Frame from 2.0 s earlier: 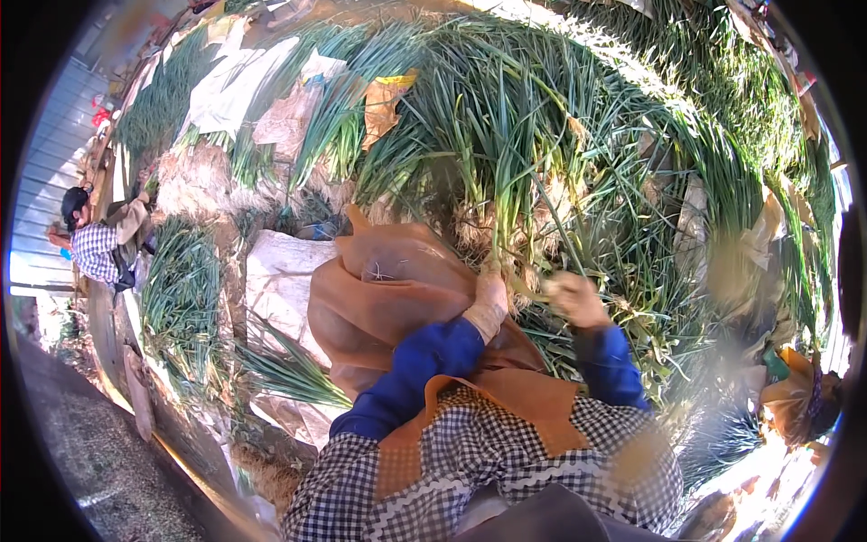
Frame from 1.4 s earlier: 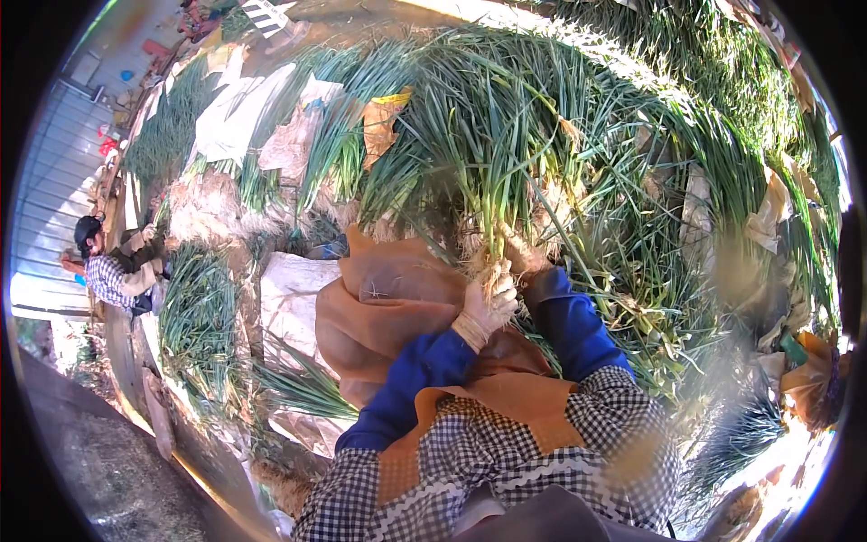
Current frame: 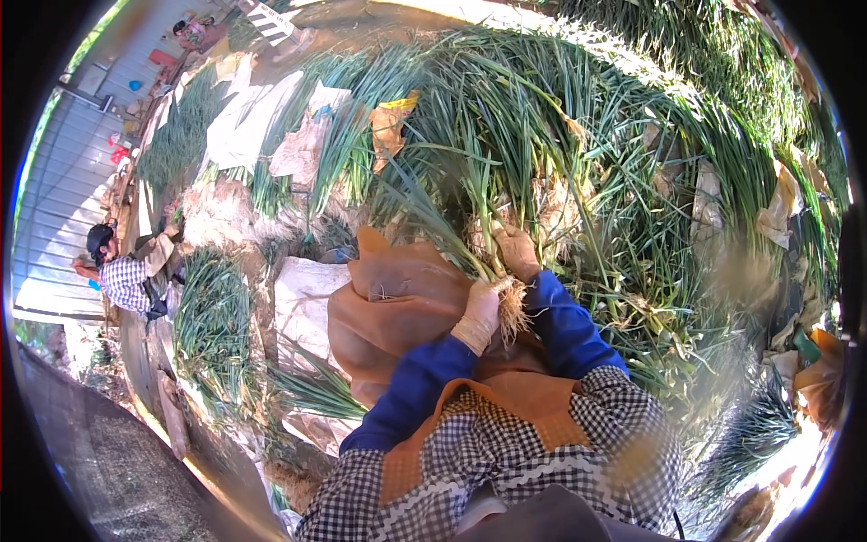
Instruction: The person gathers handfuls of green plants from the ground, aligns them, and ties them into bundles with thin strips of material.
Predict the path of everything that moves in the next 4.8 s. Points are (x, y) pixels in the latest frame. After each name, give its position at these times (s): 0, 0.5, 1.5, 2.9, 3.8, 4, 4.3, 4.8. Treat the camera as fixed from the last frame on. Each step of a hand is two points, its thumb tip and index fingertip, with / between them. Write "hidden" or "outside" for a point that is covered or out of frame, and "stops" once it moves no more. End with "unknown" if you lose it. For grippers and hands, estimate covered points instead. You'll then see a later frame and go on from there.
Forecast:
bunch of green onions with roots: (458, 241) (467, 247) (465, 228) (506, 242) (484, 241) (485, 246) stops
left hand: (504, 278)/(507, 273) (509, 278)/(505, 271) (492, 269)/(494, 265) (528, 292)/(532, 279) (515, 290)/(508, 277) (512, 285)/(504, 269) (517, 287)/(512, 271) (513, 288)/(517, 279)
right hand: (492, 230)/(485, 234) (580, 275)/(587, 265) (516, 227)/(527, 230) (582, 259)/(577, 269) (520, 277)/(521, 285) (580, 285)/(576, 298) (522, 290)/(520, 272) (584, 334)/(579, 333)

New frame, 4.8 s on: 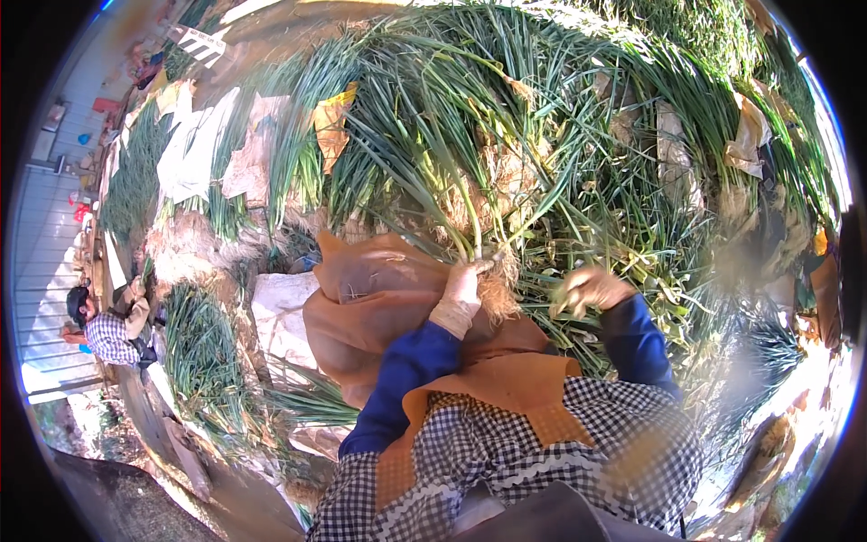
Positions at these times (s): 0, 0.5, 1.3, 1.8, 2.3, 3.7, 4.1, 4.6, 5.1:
bunch of green onions with roots: (454, 220) (390, 192) (441, 232) (441, 231) (465, 223) (443, 223) (440, 214) (339, 162) (389, 201)
single green onion with pale stem: (475, 57) (475, 57) (475, 57) (475, 57) (475, 57) (475, 57) (475, 57) (475, 57) (460, 44)
left hand: (485, 260)/(488, 250) (418, 247)/(425, 225) (492, 259)/(492, 253) (493, 259)/(509, 253) (505, 267)/(505, 259) (470, 259)/(480, 250) (469, 256)/(475, 240) (388, 195)/(386, 164) (425, 226)/(431, 220)
right hand: (567, 296)/(561, 295) (489, 217)/(497, 214) (582, 233)/(582, 230) (551, 225)/(549, 224) (509, 240)/(514, 241) (568, 244)/(560, 245) (558, 231)/(567, 235) (584, 259)/(593, 260) (510, 81)/(522, 84)

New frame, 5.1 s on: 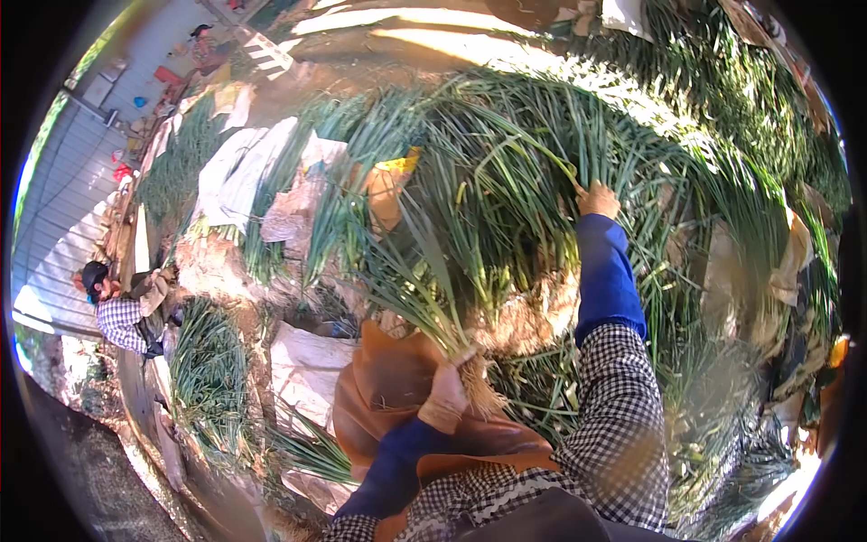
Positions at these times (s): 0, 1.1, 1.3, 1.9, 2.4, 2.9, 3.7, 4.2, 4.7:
bunch of green onions with roots: (436, 314) (491, 345) (491, 347) (488, 324) (470, 330) (409, 353) (481, 347) (475, 352) (466, 349)
single green onion with pale stem: (539, 145) (556, 340) (554, 339) hidden hidden hidden hidden hidden hidden
leafy clump of untrimmed green onions: hidden hidden (580, 240) (580, 223) (553, 235) (546, 264) (554, 284) stops
left hand: (467, 350)/(474, 342) (529, 378)/(533, 379) (529, 390)/(538, 390) (519, 370)/(525, 363) (504, 365)/(513, 360) (426, 391)/(428, 375) (528, 382)/(536, 375) (519, 385)/(524, 377) (503, 376)/(506, 370)
right hand: (579, 189)/(589, 193) (545, 394)/(554, 392) (613, 409)/(624, 415) (584, 263)/(578, 260) (542, 278)/(550, 271) (581, 296)/(603, 280) (532, 338)/(541, 343) (588, 357)/(597, 354) (537, 405)/(532, 393)

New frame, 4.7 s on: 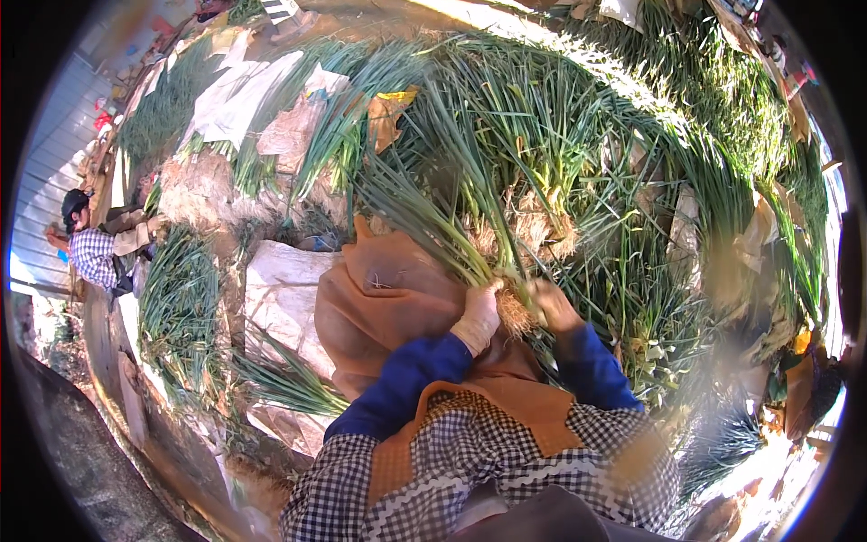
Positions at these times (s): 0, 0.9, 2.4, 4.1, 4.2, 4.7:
bunch of green onions with roots: (461, 249) (468, 245) (451, 245) (496, 244) (496, 242) (491, 240)
left hand: (494, 279)/(497, 274) (497, 272)/(506, 270) (486, 283)/(495, 276) (501, 285)/(518, 277) (503, 286)/(519, 278) (503, 276)/(514, 269)
right hand: (530, 301)/(524, 290) (591, 324)/(587, 326) (529, 193)/(533, 187) (565, 242)/(557, 249) (565, 241)/(559, 253) (606, 309)/(610, 317)

